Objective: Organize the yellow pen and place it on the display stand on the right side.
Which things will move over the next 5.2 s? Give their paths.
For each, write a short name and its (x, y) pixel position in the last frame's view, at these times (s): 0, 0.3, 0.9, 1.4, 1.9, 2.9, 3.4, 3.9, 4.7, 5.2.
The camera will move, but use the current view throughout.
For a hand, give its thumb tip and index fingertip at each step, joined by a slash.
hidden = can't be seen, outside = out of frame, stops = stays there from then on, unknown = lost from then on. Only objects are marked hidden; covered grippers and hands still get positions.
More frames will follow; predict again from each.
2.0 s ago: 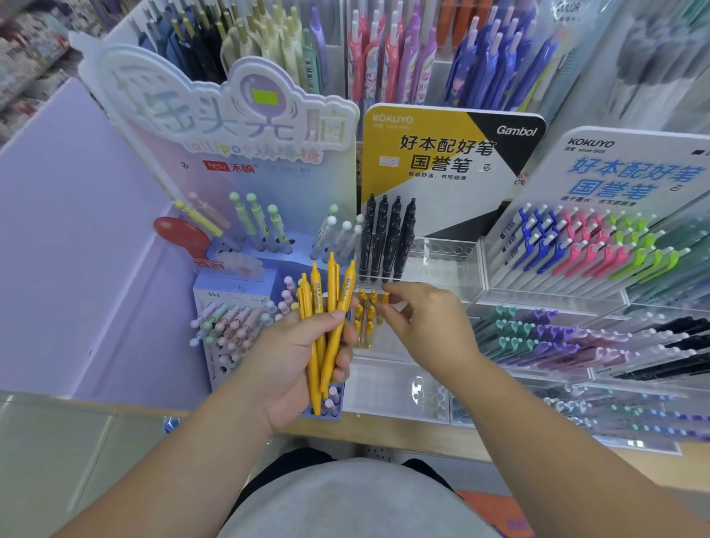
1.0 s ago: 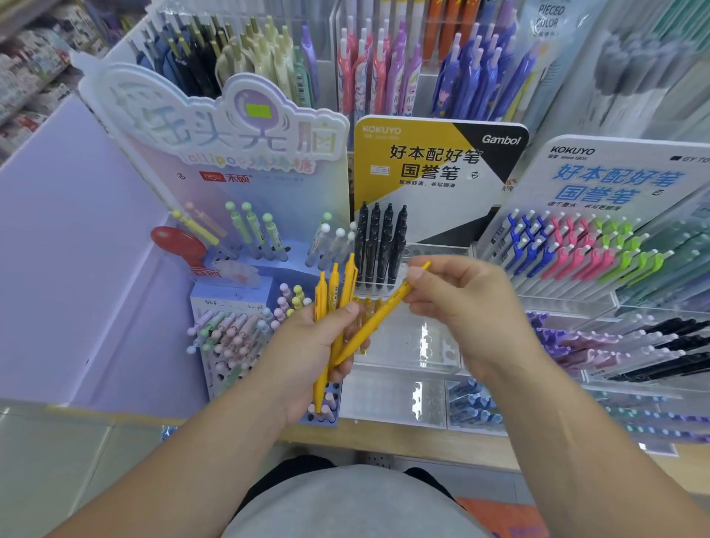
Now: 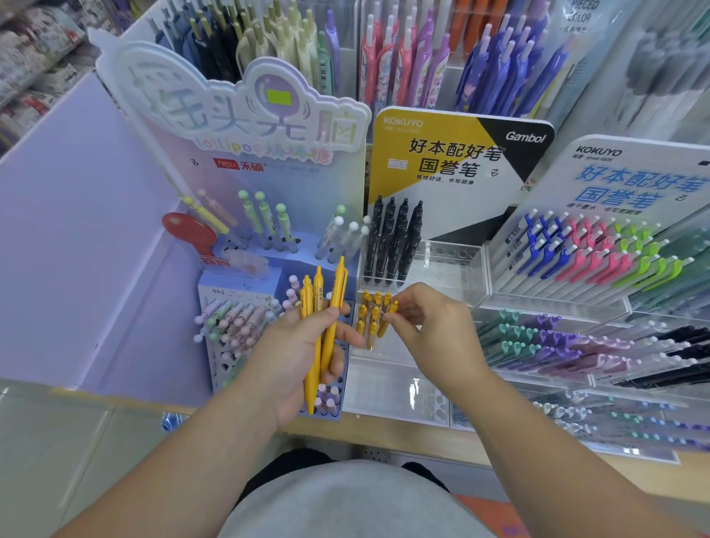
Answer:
yellow pen: (333, 314) (341, 313) (340, 312) (344, 313) (368, 323) (395, 320) (388, 331) (383, 334) hidden hidden
yellow pen: (317, 327) (323, 326) (321, 326) (324, 328) (341, 324) (324, 328) (320, 327) (328, 331) (391, 348) (424, 294)
yellow pen: (309, 345) (314, 344) (312, 342) (316, 342) (326, 347) (310, 348) (305, 349) (310, 353) (356, 369) (354, 336)
left hand: (335, 308)/(348, 309) (344, 308)/(350, 314) (345, 308)/(351, 312) (347, 308)/(352, 312) (370, 325)/(369, 323) (339, 308)/(360, 314) (334, 310)/(355, 314) (340, 309)/(358, 322) (398, 321)/(412, 346) (393, 315)/(394, 316)
right hand: (387, 314)/(394, 305) (385, 315)/(389, 307) (385, 310)/(388, 302) (384, 320)/(387, 314) (390, 287)/(391, 296) (400, 320)/(402, 311) (392, 332)/(389, 321) (385, 340)/(388, 327) (419, 316)/(416, 312) (447, 270)/(449, 272)

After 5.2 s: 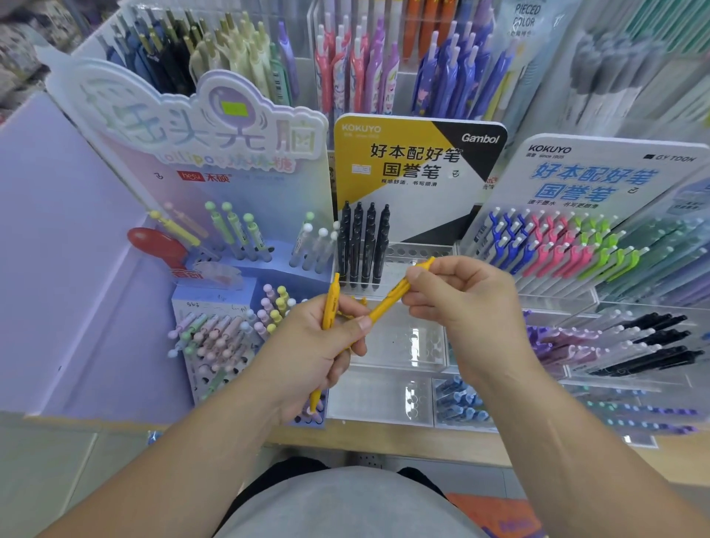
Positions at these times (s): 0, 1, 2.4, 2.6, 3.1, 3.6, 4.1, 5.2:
yellow pen: (393, 296) (374, 311) (373, 312) (373, 312) hidden hidden hidden hidden
yellow pen: (324, 342) (292, 343) (415, 296) (392, 310) (372, 322) (368, 322) hidden hidden
left hand: (364, 319)/(365, 320) (298, 299)/(316, 309) (363, 321)/(352, 282) (362, 343)/(348, 290) (354, 335)/(345, 297) (341, 327)/(342, 290) (407, 510)/(427, 476) outside
right hand: (412, 271)/(416, 273) (378, 309)/(377, 311) (440, 275)/(430, 269) (406, 299)/(399, 290) (373, 320)/(367, 310) (394, 325)/(401, 309) outside outside

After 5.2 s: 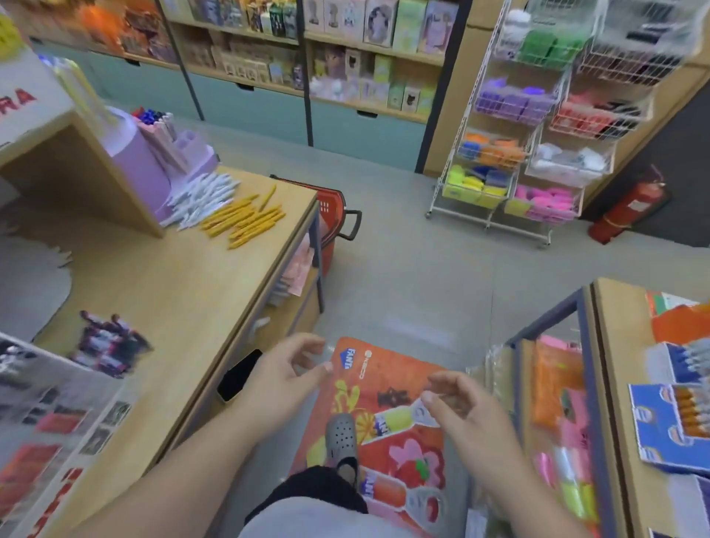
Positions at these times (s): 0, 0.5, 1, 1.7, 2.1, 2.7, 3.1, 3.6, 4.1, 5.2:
bunch of yellow pens: (244, 220) (244, 220) (244, 220) (250, 222) (245, 225) (240, 231) (237, 239) (240, 239) (241, 235) (230, 231)
left hand: (329, 365)/(327, 345) (320, 181)/(319, 173) (284, 169)/(276, 167) (249, 211)/(239, 235) (258, 202)/(243, 221) (246, 214)/(235, 227) (240, 222)/(232, 243) (242, 221)/(238, 234) (241, 224)/(240, 223) (221, 219)/(222, 223)
right hand: (421, 398)/(425, 385) (381, 194)/(380, 189) (296, 134)/(294, 133) (263, 196)/(238, 194) (255, 202)/(230, 204) (246, 205)/(226, 211) (237, 214)/(224, 216) (237, 222)/(227, 225) (236, 220)/(239, 214) (224, 209)/(223, 209)

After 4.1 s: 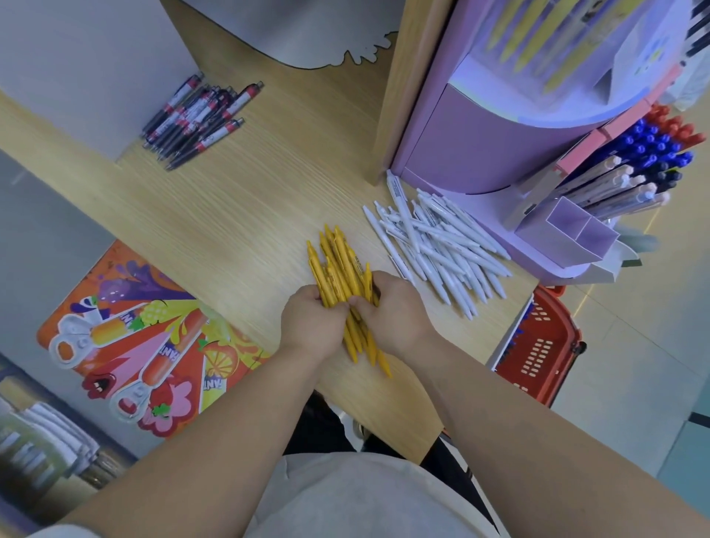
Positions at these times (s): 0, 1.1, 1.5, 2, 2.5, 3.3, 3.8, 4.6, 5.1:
bunch of yellow pens: (346, 294) (345, 279) (348, 258) (348, 255) (336, 262) (337, 252) (337, 264) outside outside
yellow pen: hidden hidden hidden (401, 256) (387, 266) (388, 285) (434, 314) outside outside
left hand: (346, 301)/(346, 301) (352, 271)/(353, 269) (367, 256)/(366, 249) (368, 256)/(368, 251) (360, 271)/(362, 265) (360, 262)/(362, 251) (365, 276)/(365, 266) outside outside
right hand: (353, 295)/(362, 303) (354, 281)/(346, 281) (367, 266)/(360, 280) (368, 263)/(367, 260) (354, 274)/(353, 270) (359, 295)/(374, 307) (411, 273)/(397, 273) outside outside

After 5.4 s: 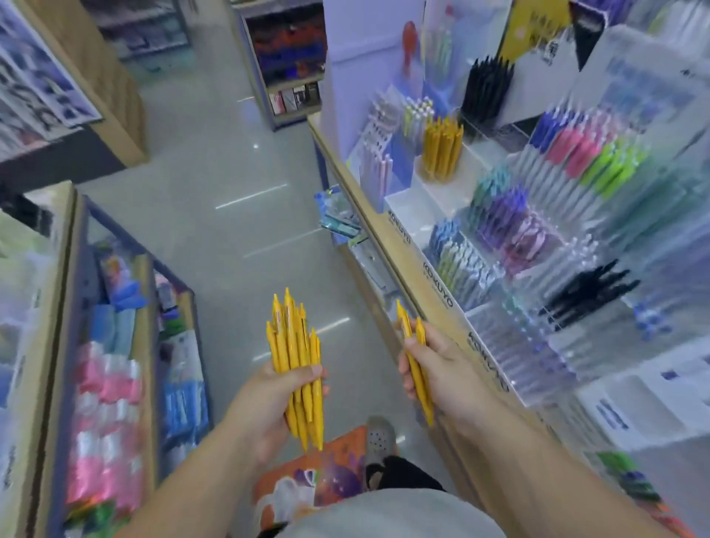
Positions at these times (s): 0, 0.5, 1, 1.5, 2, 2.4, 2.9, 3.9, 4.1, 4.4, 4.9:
bunch of yellow pens: (297, 369) (347, 171) (387, 111) (403, 110) (413, 104) (416, 104) (415, 107) (409, 107) (410, 105) (411, 101) (426, 97)
yellow pen: (425, 369) (419, 181) (400, 126) (420, 114) (434, 106) (433, 114) (450, 121) (439, 144) (438, 150) (436, 144) hidden
left hand: (322, 369)/(321, 361) (361, 173)/(362, 173) (396, 117)/(403, 118) (417, 107)/(422, 116) (425, 104)/(429, 106) (428, 100)/(436, 111) (426, 109)/(430, 110) (418, 109)/(423, 108) (419, 106)/(425, 107) (421, 105)/(426, 101) (434, 101)/(446, 102)
right hand: (407, 340)/(396, 340) (408, 161)/(401, 166) (394, 109)/(397, 116) (416, 107)/(405, 118) (425, 97)/(419, 108) (421, 107)/(422, 108) (466, 107)/(452, 109) (433, 142)/(443, 146) (433, 151)/(441, 152) (429, 146)/(445, 142) (445, 100)/(442, 107)

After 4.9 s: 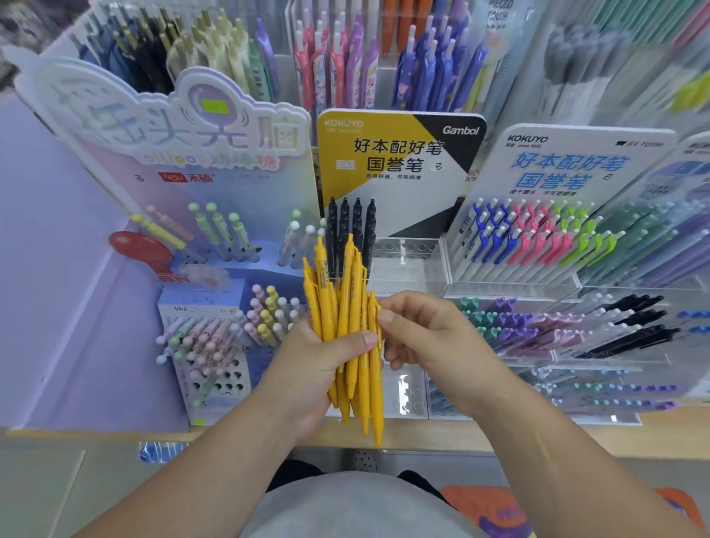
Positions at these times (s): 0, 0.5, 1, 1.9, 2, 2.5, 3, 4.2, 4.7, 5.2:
bunch of yellow pens: (345, 333) (339, 328) (319, 340) (309, 337) (308, 337) (299, 336) (297, 341) (313, 343) (300, 340) (313, 337)
yellow pen: (375, 368) (381, 358) (405, 285) (383, 296) (383, 301) (378, 303) stops
yellow pen: hidden hidden hidden hidden hidden hidden hidden (420, 292) (383, 314) (376, 320)
left hand: (376, 336)/(373, 314) (370, 336)/(366, 320) (351, 345)/(349, 331) (338, 337)/(337, 325) (337, 338)/(336, 324) (328, 336)/(326, 320) (327, 341)/(325, 325) (353, 349)/(349, 329) (330, 343)/(333, 323) (348, 343)/(346, 322)
right hand: (380, 317)/(371, 319) (390, 314)/(387, 330) (415, 274)/(414, 259) (386, 290)/(383, 272) (384, 296)/(384, 280) (376, 300)/(382, 290) (373, 303)/(380, 302) (430, 281)/(438, 273) (385, 315)/(391, 307) (375, 321)/(381, 311)

